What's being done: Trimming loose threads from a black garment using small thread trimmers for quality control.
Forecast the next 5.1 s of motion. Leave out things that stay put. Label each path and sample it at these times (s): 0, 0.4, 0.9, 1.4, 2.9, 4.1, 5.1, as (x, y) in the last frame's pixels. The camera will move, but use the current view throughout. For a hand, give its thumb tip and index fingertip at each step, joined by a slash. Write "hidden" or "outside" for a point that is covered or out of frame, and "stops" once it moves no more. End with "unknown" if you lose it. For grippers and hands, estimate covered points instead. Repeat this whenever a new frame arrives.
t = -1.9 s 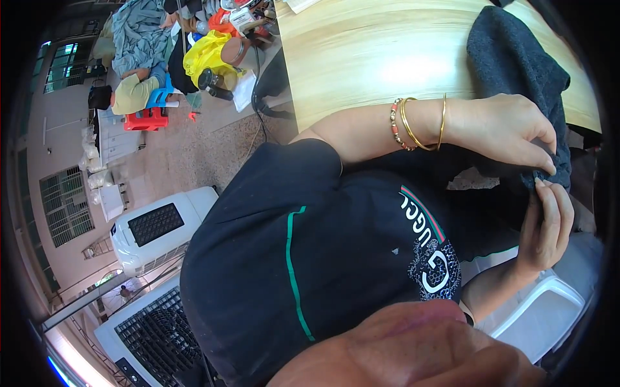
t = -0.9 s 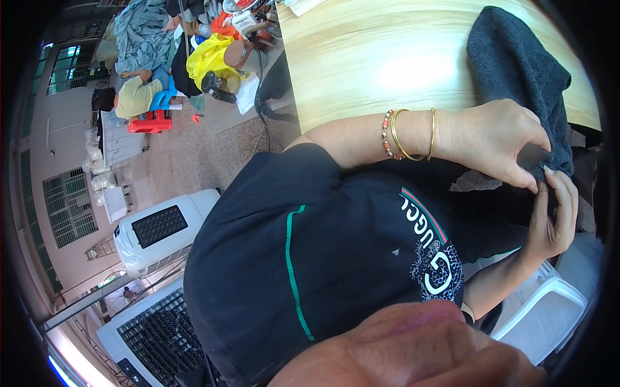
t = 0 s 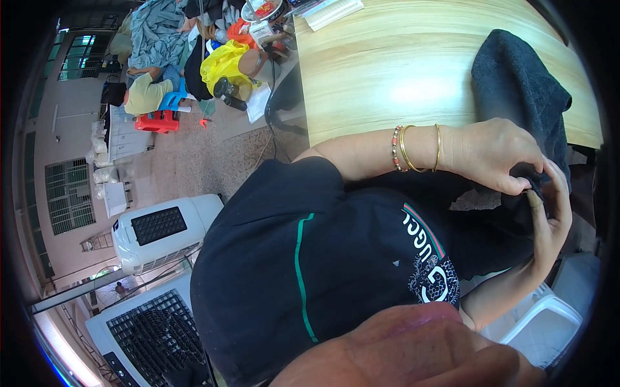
dark grey buttoned garment: (523, 102) (522, 102) (523, 102) (525, 98) (531, 115) (528, 109) (529, 116)
left hand: (525, 188)/(534, 171) (523, 189)/(530, 177) (528, 185)/(534, 178) (539, 167)/(543, 158) (562, 223)/(562, 205) (532, 214)/(542, 194) (532, 212)/(538, 205)
right hand: (533, 194)/(545, 162) (531, 194)/(542, 179) (536, 196)/(544, 190) (559, 222)/(563, 214) (545, 229)/(557, 224) (542, 226)/(549, 210) (535, 215)/(546, 215)

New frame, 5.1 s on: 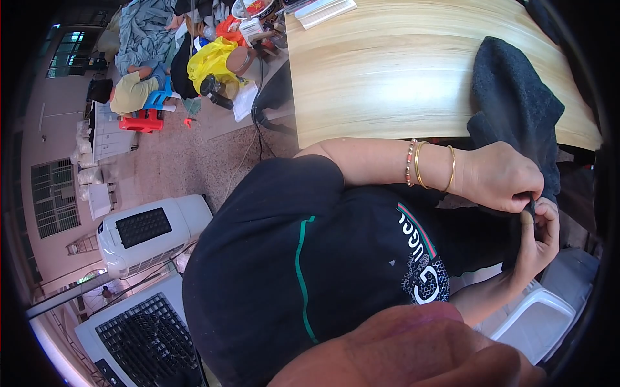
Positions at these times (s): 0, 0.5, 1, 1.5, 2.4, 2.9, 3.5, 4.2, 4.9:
dark grey buttoned garment: (518, 116) (527, 137) (520, 143) (525, 141) (523, 130) (521, 129) (524, 176) (523, 183) (564, 236)
left hand: (521, 208)/(527, 200) (511, 158)/(513, 151) (473, 134)/(471, 127) (511, 155)/(509, 164) (515, 214)/(520, 203) (503, 215)/(512, 195) (495, 204)/(506, 196) (512, 135)/(515, 113) (519, 285)/(533, 289)
right hand: (524, 211)/(534, 210) (516, 243)/(526, 236) (522, 259)/(522, 254) (529, 272)/(537, 266) (517, 223)/(528, 212) (509, 220)/(523, 206) (497, 214)/(510, 211) (475, 233)/(488, 207) (516, 268)/(531, 262)

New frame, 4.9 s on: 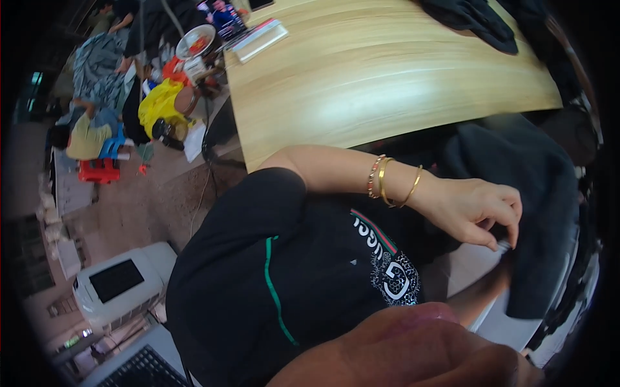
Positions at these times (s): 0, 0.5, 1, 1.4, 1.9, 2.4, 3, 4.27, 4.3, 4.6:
dark grey buttoned garment: (528, 193) (517, 255) stops
dark grey buttoned garment: (473, 19) (473, 19) (473, 19) (471, 27) (462, 23) (451, 49) (414, 100) stops
small black thread snips: (254, 33) (254, 33) (254, 33) (254, 33) (254, 33) (254, 33) (254, 33) (254, 33) (254, 33) (233, 43)
left hand: (489, 249)/(505, 247) (434, 86)/(440, 63) (436, 44)/(436, 17) (431, 39)/(429, 38) (449, 46)/(457, 27) (411, 82)/(419, 75) (415, 12)/(403, 3) (240, 38)/(241, 33) (236, 38)/(236, 33) (228, 50)/(222, 45)
right hand: (489, 238)/(502, 228) (520, 268)/(529, 267) (502, 314)/(498, 326) (503, 311)/(507, 322) (505, 306)/(512, 317) (505, 302)/(512, 312) (506, 305)/(513, 315) (525, 193)/(539, 187) (522, 184)/(535, 177) (503, 138)/(509, 123)

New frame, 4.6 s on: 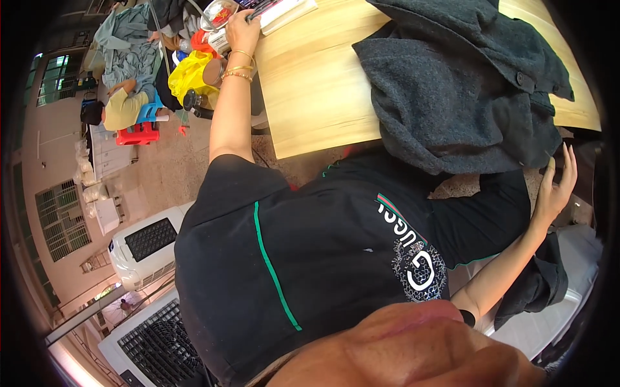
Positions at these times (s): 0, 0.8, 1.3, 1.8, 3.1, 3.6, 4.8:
dark grey buttoned garment: (463, 89) (446, 102) (462, 110) (470, 111) (473, 141) (452, 120) (471, 133)
small black thread snips: (262, 10) (262, 15) outside (492, 146) (511, 176) (516, 179) (532, 167)
left hand: (259, 16)/(252, 11) (264, 17)/(260, 13) (285, 2)/outside (467, 152)/(477, 144) (468, 98)/(477, 110) outside (443, 62)/(464, 72)
right hand: (556, 158)/(565, 144) (525, 97)/(532, 76) (522, 146)/(524, 128) (483, 151)/(482, 124) (505, 171)/(504, 160) (504, 171)/(513, 165) (539, 176)/(535, 146)

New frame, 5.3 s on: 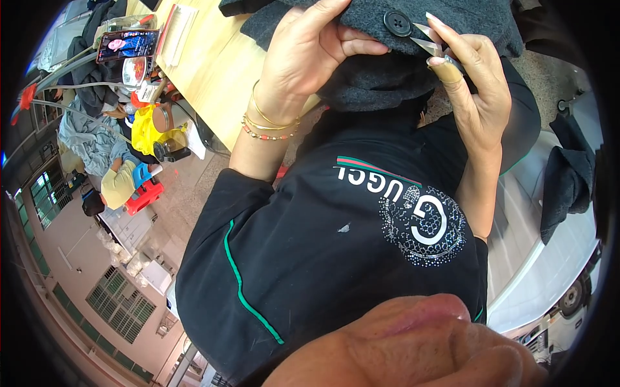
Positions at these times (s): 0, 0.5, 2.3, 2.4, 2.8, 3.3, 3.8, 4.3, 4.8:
dark grey buttoned garment: (397, 44) (395, 46) (399, 63) (398, 61) (394, 57) (379, 12) outside outside (362, 5)
small black thread snips: (436, 46) (427, 44) (515, 76) (510, 74) (504, 72) (455, 43) (165, 44) (157, 45) (162, 59)
left hand: outside outside outside outside outside (438, 64)/(448, 46) (216, 4)/outside (175, 32)/(170, 28) (157, 44)/(153, 51)
right hand: (430, 61)/(429, 22) (425, 57)/(422, 23) (536, 111)/(540, 81) (536, 120)/(544, 96) (497, 81)/(504, 65) (454, 59)/(467, 20) (377, 46)/(363, 8) (385, 28)/(358, 6) outside

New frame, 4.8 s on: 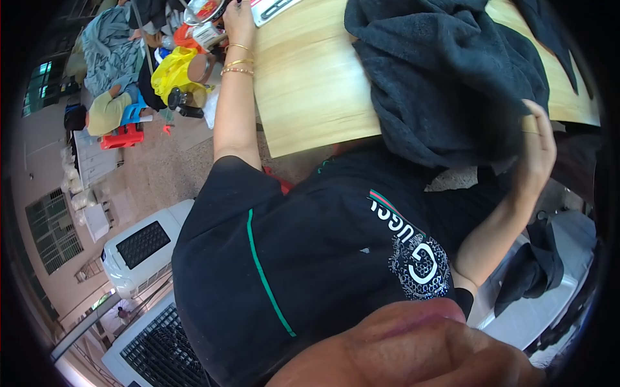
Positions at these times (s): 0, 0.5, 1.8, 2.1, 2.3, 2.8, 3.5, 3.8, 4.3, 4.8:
dark grey buttoned garment: (446, 82) (525, 119) (535, 168) (542, 165) (559, 149) (524, 149) (489, 78) (488, 75) (486, 76) (487, 82)
left hand: outside/(230, 2) (456, 24)/(461, 5) (453, 50)/(463, 68) outside unknown

